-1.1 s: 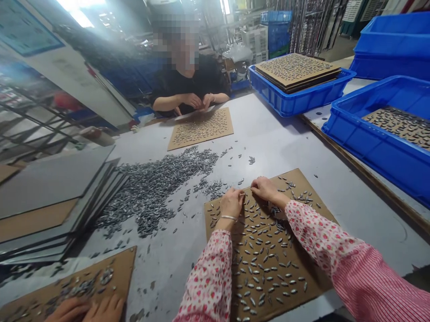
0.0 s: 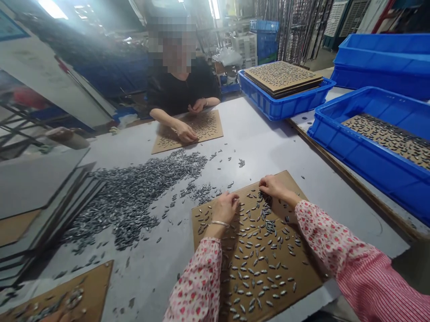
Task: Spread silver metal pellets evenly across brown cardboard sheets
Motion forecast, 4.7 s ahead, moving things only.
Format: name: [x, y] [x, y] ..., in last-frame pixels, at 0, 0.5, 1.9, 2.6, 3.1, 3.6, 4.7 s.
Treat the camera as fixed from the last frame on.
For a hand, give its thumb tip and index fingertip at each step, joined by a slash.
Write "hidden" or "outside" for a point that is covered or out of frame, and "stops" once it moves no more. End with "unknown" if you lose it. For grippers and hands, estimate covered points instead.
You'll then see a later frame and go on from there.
left hand: [236, 200]/[238, 199] [243, 193]/[242, 195] [241, 196]/[240, 197] [241, 203]/[242, 203] [239, 197]/[239, 198] [239, 196]/[240, 197] [246, 211]/[247, 211]
right hand: [261, 186]/[260, 188] [253, 195]/[255, 195] [247, 189]/[247, 190] [251, 202]/[252, 203] [246, 189]/[246, 191] [253, 199]/[253, 200] [261, 204]/[260, 204]

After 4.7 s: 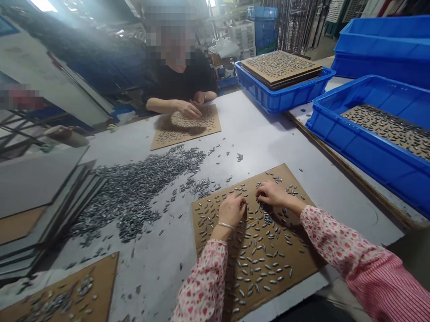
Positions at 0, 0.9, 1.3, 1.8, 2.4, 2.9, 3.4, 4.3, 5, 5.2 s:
silver metal pellets: [259, 224] [264, 220] [266, 215] [269, 215] [271, 221] [270, 220] [270, 219] [269, 214] stops
left hand: [244, 204]/[245, 204] [256, 208]/[254, 209] [260, 214]/[260, 215] [272, 229]/[272, 231] [284, 252]/[284, 250] [290, 271]/[288, 270] [286, 248]/[283, 249] [287, 235]/[285, 235] [300, 246]/[297, 248] [304, 246]/[301, 248]
right hand: [259, 197]/[258, 198] [264, 197]/[264, 198] [273, 208]/[273, 208] [280, 228]/[281, 227] [304, 251]/[304, 251] [301, 257]/[302, 256] [297, 243]/[297, 242] [308, 241]/[308, 240] [310, 250]/[312, 249] [319, 249]/[321, 250]

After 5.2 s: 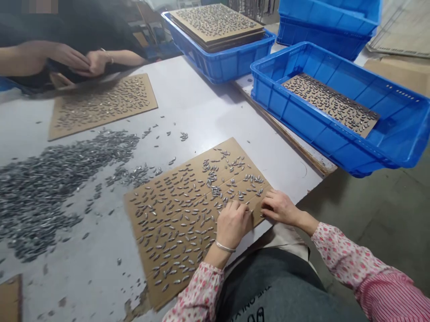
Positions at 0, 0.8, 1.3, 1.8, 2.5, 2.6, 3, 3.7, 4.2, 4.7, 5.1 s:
left hand: [248, 211]/[247, 213] [247, 203]/[246, 206] [239, 202]/[239, 202] [239, 200]/[240, 202] [247, 208]/[247, 211] [247, 205]/[247, 207] [255, 195]/[253, 199] [256, 191]/[254, 193] [253, 188]/[253, 188] [256, 189]/[254, 191] [252, 187]/[252, 186]
right hand: [261, 210]/[263, 210] [261, 195]/[262, 196] [259, 202]/[259, 203] [260, 210]/[262, 210] [262, 198]/[263, 199] [263, 204]/[264, 204] [265, 187]/[263, 187] [264, 188]/[263, 187] [266, 193]/[267, 193] [264, 192]/[265, 192] [259, 184]/[258, 183]

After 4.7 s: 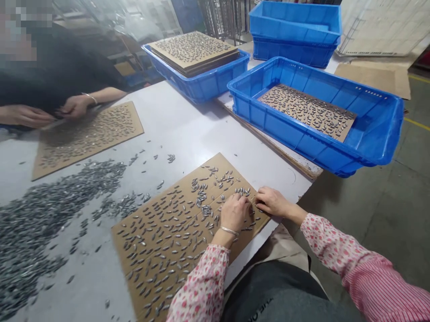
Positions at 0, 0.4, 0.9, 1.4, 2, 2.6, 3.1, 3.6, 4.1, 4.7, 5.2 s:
left hand: [248, 202]/[246, 205] [244, 201]/[244, 199] [240, 194]/[239, 196] [242, 199]/[242, 201] [248, 196]/[248, 198] [235, 192]/[236, 191] [238, 197]/[238, 198] [237, 205]/[238, 205] [244, 209]/[244, 213] [228, 213]/[229, 212] [236, 216]/[236, 220]
right hand: [256, 204]/[257, 204] [250, 196]/[250, 195] [254, 200]/[254, 201] [250, 191]/[248, 191] [253, 200]/[255, 200] [250, 192]/[249, 192] [245, 190]/[245, 189] [240, 188]/[240, 189] [240, 185]/[241, 185] [240, 189]/[241, 189] [245, 205]/[247, 204]

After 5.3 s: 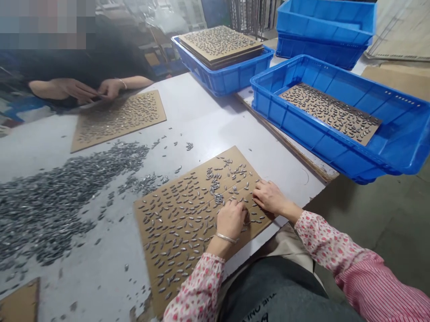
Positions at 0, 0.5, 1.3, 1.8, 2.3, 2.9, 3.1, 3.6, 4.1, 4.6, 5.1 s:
left hand: [244, 209]/[244, 212] [233, 208]/[233, 208] [228, 215]/[230, 216] [227, 214]/[226, 215] [227, 219]/[228, 220] [219, 224]/[220, 223] [222, 222]/[223, 221] [221, 221]/[225, 223] [212, 224]/[215, 223] [221, 219]/[221, 222] [207, 220]/[209, 219]
right hand: [253, 199]/[255, 198] [247, 203]/[249, 203] [241, 212]/[243, 212] [239, 210]/[242, 209] [231, 208]/[233, 207] [226, 208]/[229, 208] [229, 210]/[232, 209] [232, 211]/[234, 210] [223, 214]/[227, 214] [222, 208]/[224, 208] [216, 209]/[220, 209]

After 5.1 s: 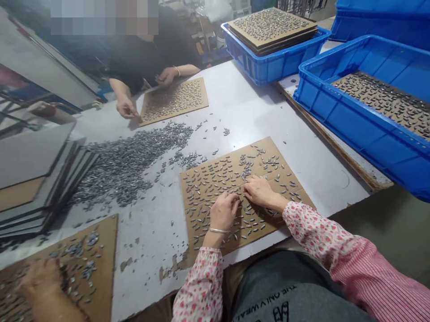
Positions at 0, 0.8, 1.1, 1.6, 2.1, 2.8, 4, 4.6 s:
silver metal pellets: [245, 181] [249, 182] [249, 182] [248, 178] [248, 181] [247, 175] [246, 171] [247, 168]
left hand: [237, 200]/[238, 199] [251, 196]/[252, 196] [256, 196]/[255, 198] [263, 190]/[262, 193] [265, 195]/[265, 199] [261, 189]/[261, 192] [261, 184]/[261, 188] [262, 177]/[263, 178]
right hand: [245, 193]/[248, 193] [256, 194]/[258, 195] [269, 188]/[269, 189] [275, 182]/[274, 184] [276, 193]/[278, 192] [272, 185]/[273, 186] [270, 178]/[271, 178] [274, 172]/[275, 172]

